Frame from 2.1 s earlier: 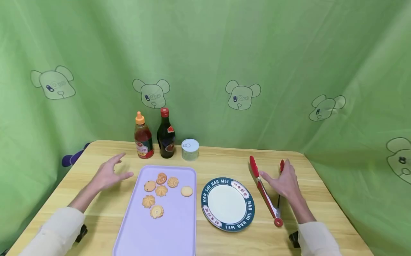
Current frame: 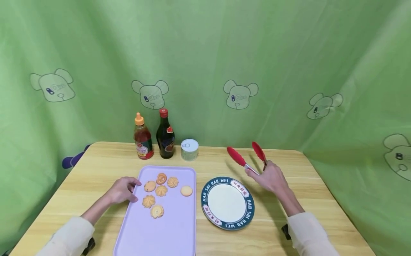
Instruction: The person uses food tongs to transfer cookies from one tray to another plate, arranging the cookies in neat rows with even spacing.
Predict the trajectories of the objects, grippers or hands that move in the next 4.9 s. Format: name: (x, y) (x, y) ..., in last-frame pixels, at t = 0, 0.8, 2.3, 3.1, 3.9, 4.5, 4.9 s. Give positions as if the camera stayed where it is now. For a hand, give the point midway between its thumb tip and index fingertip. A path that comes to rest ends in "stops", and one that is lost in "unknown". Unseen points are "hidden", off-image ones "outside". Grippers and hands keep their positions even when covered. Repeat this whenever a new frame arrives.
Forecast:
red and steel food tongs: (261, 170) (221, 174) (203, 182) (228, 183) (252, 195) (251, 195) (238, 186)
golden swirl cookie: (173, 182) (173, 182) (174, 180) (195, 176) (218, 185) (219, 189) (219, 189)
right hand: (265, 167) (225, 171) (207, 182) (230, 182) (254, 193) (253, 192) (242, 186)

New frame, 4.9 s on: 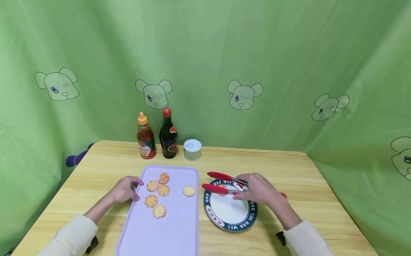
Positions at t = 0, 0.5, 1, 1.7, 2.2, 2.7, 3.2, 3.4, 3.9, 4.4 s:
red and steel food tongs: (241, 188) (225, 187) (219, 187) (219, 188) (226, 187) (249, 184) (265, 190) (268, 193) (270, 198) (269, 194)
plain round pale cookie: (189, 191) (189, 191) (189, 191) (188, 189) (193, 185) (215, 178) (229, 181) (232, 185) (234, 189) (234, 191)
right hand: (245, 187) (228, 187) (222, 188) (222, 189) (229, 187) (249, 184) (265, 189) (269, 192) (270, 196) (268, 192)

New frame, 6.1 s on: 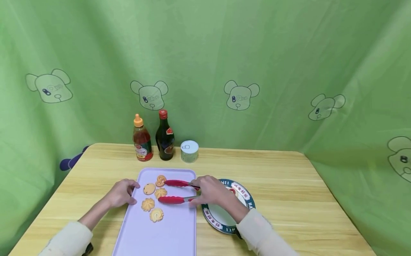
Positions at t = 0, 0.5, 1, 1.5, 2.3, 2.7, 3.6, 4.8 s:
red and steel food tongs: (195, 193) (193, 193) (193, 194) (204, 192) (236, 200) (247, 204) (254, 209) (201, 185)
flower-shaped ridged cookie: (161, 193) (161, 193) (160, 194) (169, 191) (197, 194) (207, 197) (214, 203) (214, 205)
right hand: (200, 192) (197, 194) (197, 194) (207, 192) (237, 199) (248, 203) (255, 208) (204, 183)

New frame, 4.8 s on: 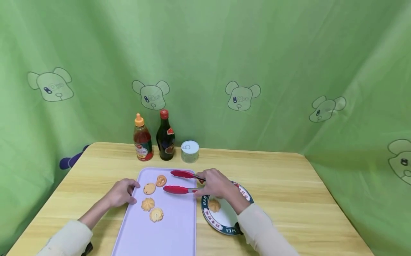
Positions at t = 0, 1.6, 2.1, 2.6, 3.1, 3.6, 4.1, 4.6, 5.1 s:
red and steel food tongs: (202, 185) (200, 181) (219, 186) (240, 191) (259, 201) (268, 212) (270, 215) (268, 211) (241, 197)
brown pretzel-shaped cookie: (161, 181) (168, 178) (185, 181) (203, 182) (220, 190) (227, 201) (229, 203) stops
right hand: (205, 183) (203, 180) (222, 185) (242, 189) (259, 199) (267, 210) (268, 214) (266, 210) (242, 195)

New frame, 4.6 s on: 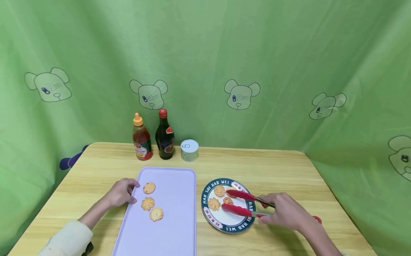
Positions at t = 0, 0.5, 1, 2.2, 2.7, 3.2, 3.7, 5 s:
red and steel food tongs: (268, 210) (240, 196) (213, 190) (180, 188) (180, 188) (190, 189) (205, 187) (264, 199)
round chocolate chip cookie: (149, 188) (149, 188) (149, 188) (149, 188) (150, 187) (158, 186) (171, 183) (223, 188)
right hand: (266, 208) (241, 193) (216, 189) (185, 189) (185, 191) (193, 189) (208, 187) (263, 197)

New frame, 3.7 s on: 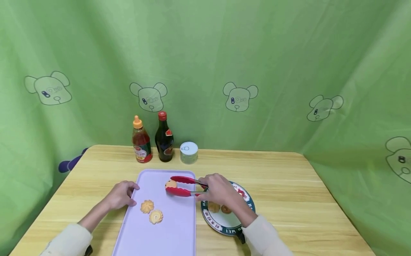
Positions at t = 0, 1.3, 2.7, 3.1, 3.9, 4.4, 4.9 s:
red and steel food tongs: (204, 189) (263, 200) (283, 217) (276, 209) (233, 204) (212, 209) (193, 213)
round chocolate chip cookie: (171, 185) (223, 190) (240, 205) stops
right hand: (207, 189) (263, 198) (279, 215) (272, 206) (235, 202) (212, 206) (196, 213)

